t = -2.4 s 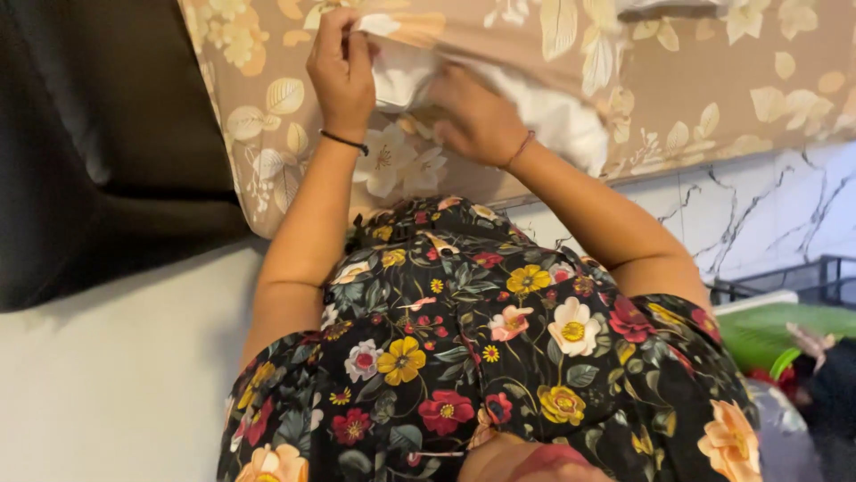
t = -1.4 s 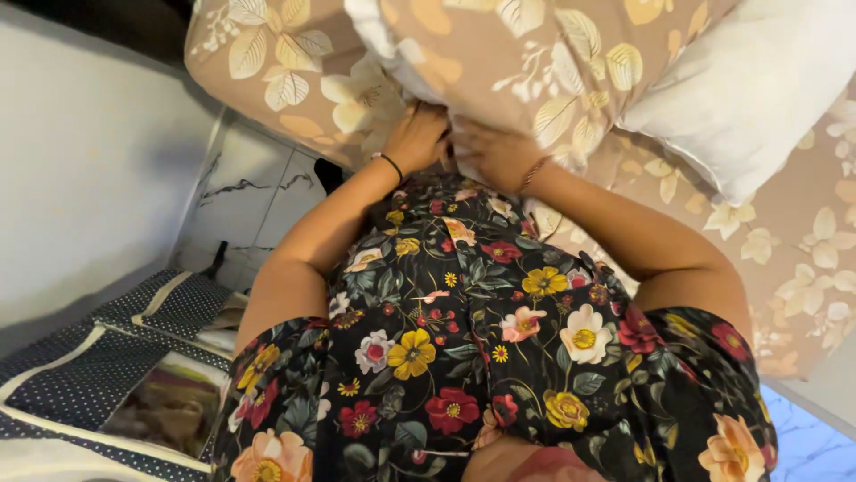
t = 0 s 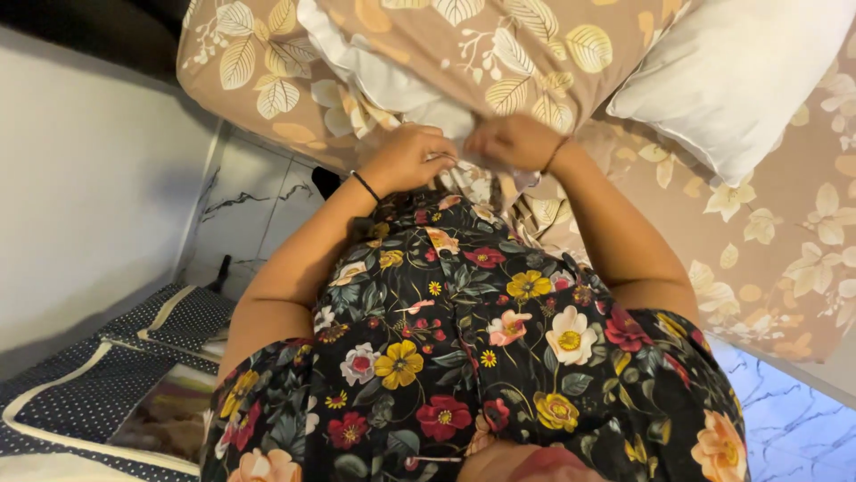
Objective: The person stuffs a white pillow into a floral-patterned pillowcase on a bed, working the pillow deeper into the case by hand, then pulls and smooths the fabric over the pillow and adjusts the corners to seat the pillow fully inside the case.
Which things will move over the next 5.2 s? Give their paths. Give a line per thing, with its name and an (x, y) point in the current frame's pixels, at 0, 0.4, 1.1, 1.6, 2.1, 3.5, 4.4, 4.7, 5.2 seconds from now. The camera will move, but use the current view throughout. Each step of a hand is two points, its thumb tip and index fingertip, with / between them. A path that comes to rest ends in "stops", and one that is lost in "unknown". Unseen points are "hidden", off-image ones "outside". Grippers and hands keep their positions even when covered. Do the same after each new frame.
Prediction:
floral pillowcase with pillow: (535, 54) (534, 29) (516, 22) (514, 36) (503, 32) (540, 38) (582, 15) (584, 11) outside
white pillow: (395, 87) (360, 88) (404, 104) (411, 144) (424, 122) hidden hidden hidden hidden
left hand: (453, 165)/(451, 161) (450, 169)/(452, 165) (401, 160)/(371, 143) (396, 112)/(380, 91) (353, 97)/(351, 86) (419, 71)/(431, 36) (487, 112)/(481, 61) (432, 119)/(415, 73) (398, 110)/(364, 60)
right hand: (479, 149)/(471, 149) (414, 114)/(410, 106) (405, 86)/(377, 67) (410, 132)/(399, 127) (443, 105)/(431, 76) (547, 86)/(586, 53) (626, 44)/(694, 33) (675, 43)/(658, 56) outside

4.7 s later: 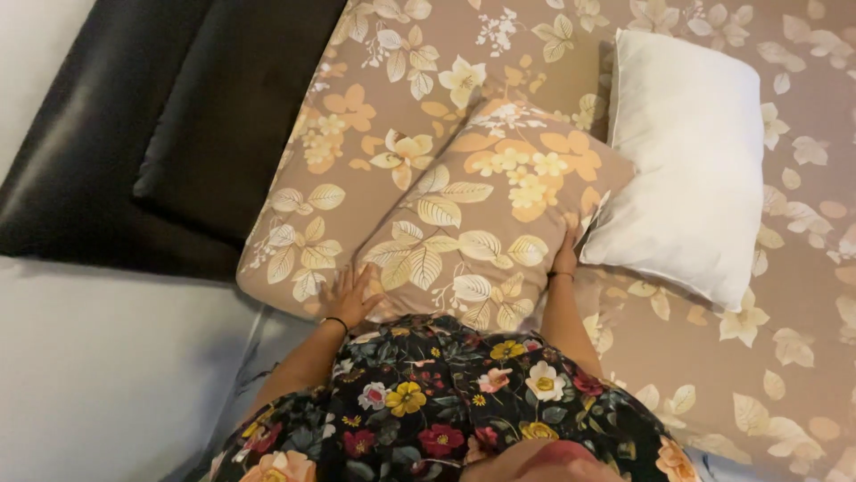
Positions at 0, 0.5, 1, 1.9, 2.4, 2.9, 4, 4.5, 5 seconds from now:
floral pillowcase with pillow: (492, 214) (525, 191) (399, 225) (357, 244) (355, 232) (339, 234) (361, 229) (395, 192) (419, 195)
left hand: (382, 299)/(368, 266) (349, 295)/(323, 262) (353, 298)/(372, 263) (263, 249)/(239, 228) (345, 305)/(343, 272) (277, 279)/(265, 244) (250, 175)/(246, 173) (351, 283)/(335, 232) (361, 282)/(336, 237)
right hand: (572, 227)/(570, 236) (603, 169)/(594, 173) (414, 320)/(407, 312) (497, 230)/(510, 226) (359, 264)/(359, 228) (317, 272)/(322, 239) (395, 296)/(403, 292) (400, 266)/(423, 240) (521, 210)/(545, 186)

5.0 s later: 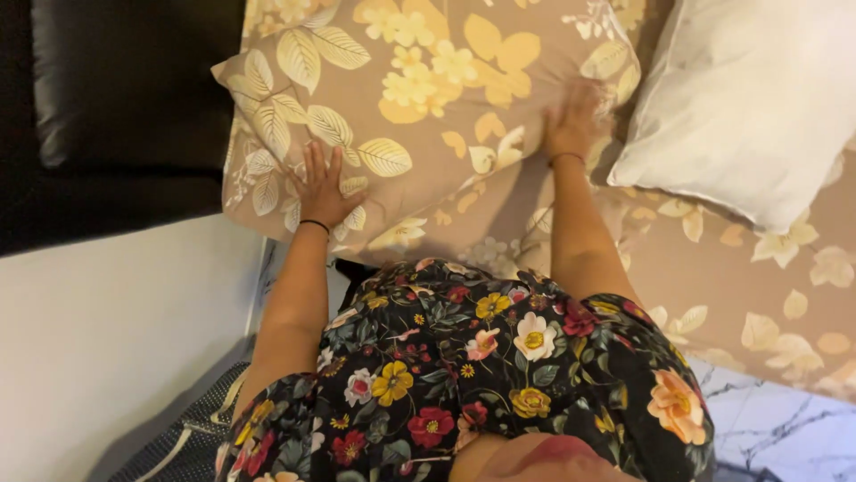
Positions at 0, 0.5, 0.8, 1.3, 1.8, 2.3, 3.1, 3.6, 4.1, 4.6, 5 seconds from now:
floral pillowcase with pillow: (428, 94) (443, 84) (424, 76) (405, 76) (373, 68) outside outside stops
floral pillowcase: (542, 234) (542, 234) (542, 234) (542, 234) (542, 234) (542, 234) (542, 234) (542, 234) (536, 198) (552, 200) (551, 163)
left hand: (366, 195)/(336, 146) (367, 202)/(333, 151) (370, 180)/(326, 133) (316, 65)/(299, 30) (291, 82)/(292, 73) (233, 9)/(236, 4) (300, 172)/(293, 124) (309, 193)/(303, 147) (387, 218)/(380, 190) (516, 183)/(527, 164) (427, 79)/(434, 78)
right hand: (544, 110)/(576, 80) (435, 119)/(443, 66) (458, 51)/(484, 16) (471, 164)/(504, 144) (421, 175)/(413, 171) (463, 105)/(464, 95) (388, 205)/(397, 168) (436, 249)/(448, 218) (535, 236)/(537, 225) (549, 216)/(547, 200) (688, 218)/(683, 207)

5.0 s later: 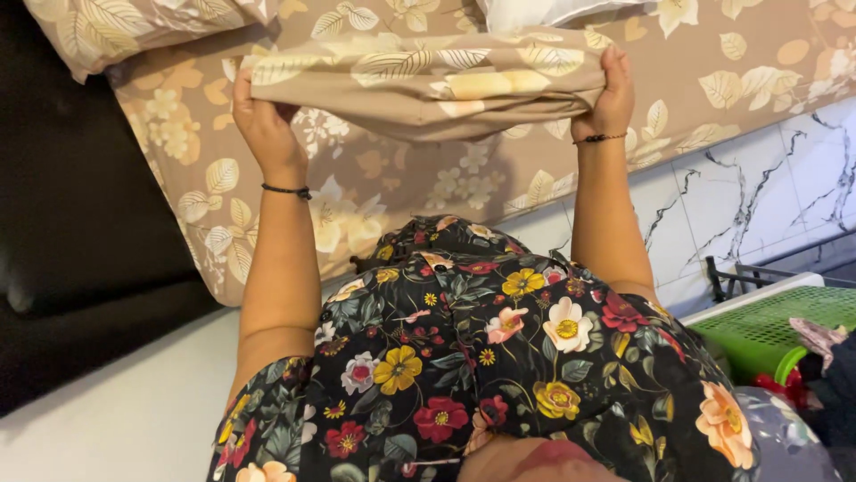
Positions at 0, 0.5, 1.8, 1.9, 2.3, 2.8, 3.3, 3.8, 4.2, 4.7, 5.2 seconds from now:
floral pillowcase: (428, 83) (430, 97) (401, 48) (397, 45) (371, 55) (369, 43) outside outside (378, 3) (412, 6) outside
left hand: (262, 76)/(268, 71) (330, 116)/(316, 108) (306, 71)/(304, 63) (301, 73)/(302, 60) (223, 83)/(219, 67) (160, 90)/(151, 76) (285, 162)/(290, 139) (403, 126)/(409, 110) (318, 132)/(316, 112) (230, 123)/(224, 107) (277, 104)/(287, 83)
right hand: (610, 51)/(601, 42) (578, 36)/(579, 23) (459, 100)/(462, 64) (448, 100)/(458, 56) (475, 23)/(479, 29) outside (539, 52)/(546, 40) (421, 140)/(414, 130) (533, 36)/outside outside outside

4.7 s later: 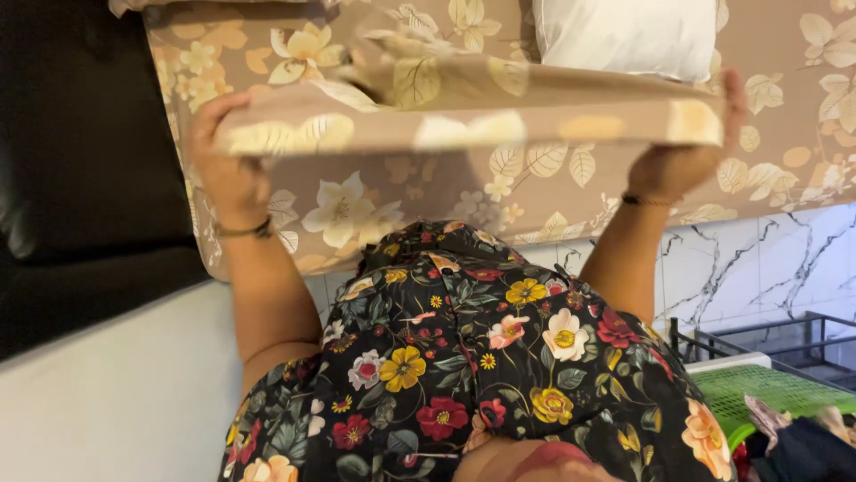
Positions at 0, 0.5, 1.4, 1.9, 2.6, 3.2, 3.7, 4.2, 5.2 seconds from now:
floral pillowcase: (461, 104) (463, 104) (408, 111) (363, 27) (399, 118) (384, 142) (370, 125) (366, 122) (437, 157)
white pillow: (626, 33) (626, 33) (626, 33) (626, 33) (626, 33) (623, 41) (587, 75) (618, 137) (682, 100)
left hand: (245, 122)/(243, 106) (295, 110)/(310, 93) (342, 217)/(339, 218) (194, 87)/(197, 87) (374, 224)/(372, 216) (363, 239)/(359, 240) (361, 211)/(359, 211) (355, 213)/(357, 211) (375, 258)/(375, 261)
right hand: (714, 94)/(724, 60) (656, 102)/(640, 79) (514, 207)/(507, 200) outside (570, 123)/(562, 125) (574, 90)/(560, 100) (603, 133)/(596, 139) (745, 267)/(753, 278) (509, 160)/(498, 151)

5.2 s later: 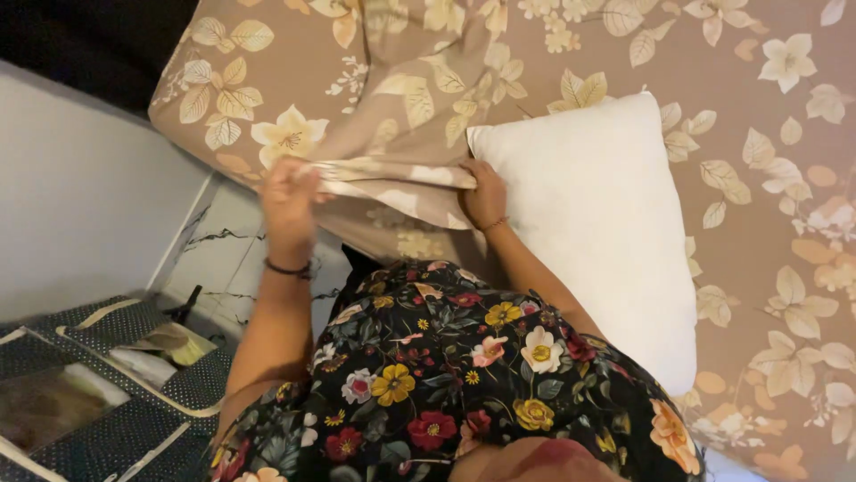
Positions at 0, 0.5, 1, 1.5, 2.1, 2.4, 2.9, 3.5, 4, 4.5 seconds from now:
floral pillowcase: (408, 134) (322, 88) outside (387, 26) (378, 42) (375, 47) (341, 29) (336, 9) stops
white pillow: (595, 228) (595, 228) (595, 228) (600, 159) (561, 105) (534, 118) (497, 137) (483, 128) (459, 88) (448, 75)
left hand: (311, 174)/(309, 177) (133, 71)/(136, 79) (40, 64)/(18, 54) (377, 131)/(375, 135) (360, 106)/(363, 94) (376, 107)/(376, 97) (360, 39)/(360, 44) (371, 26)/(374, 32) (361, 66)/(360, 52) (336, 76)/(338, 68)
right hand: (462, 181)/(457, 167) (447, 77)/(431, 68) outside (505, 103)/(542, 65) (516, 65)/(514, 65) (502, 116)/(498, 113) (460, 137)/(457, 140) (426, 110)/(423, 116) (434, 56)/(431, 59) (366, 106)/(356, 55)

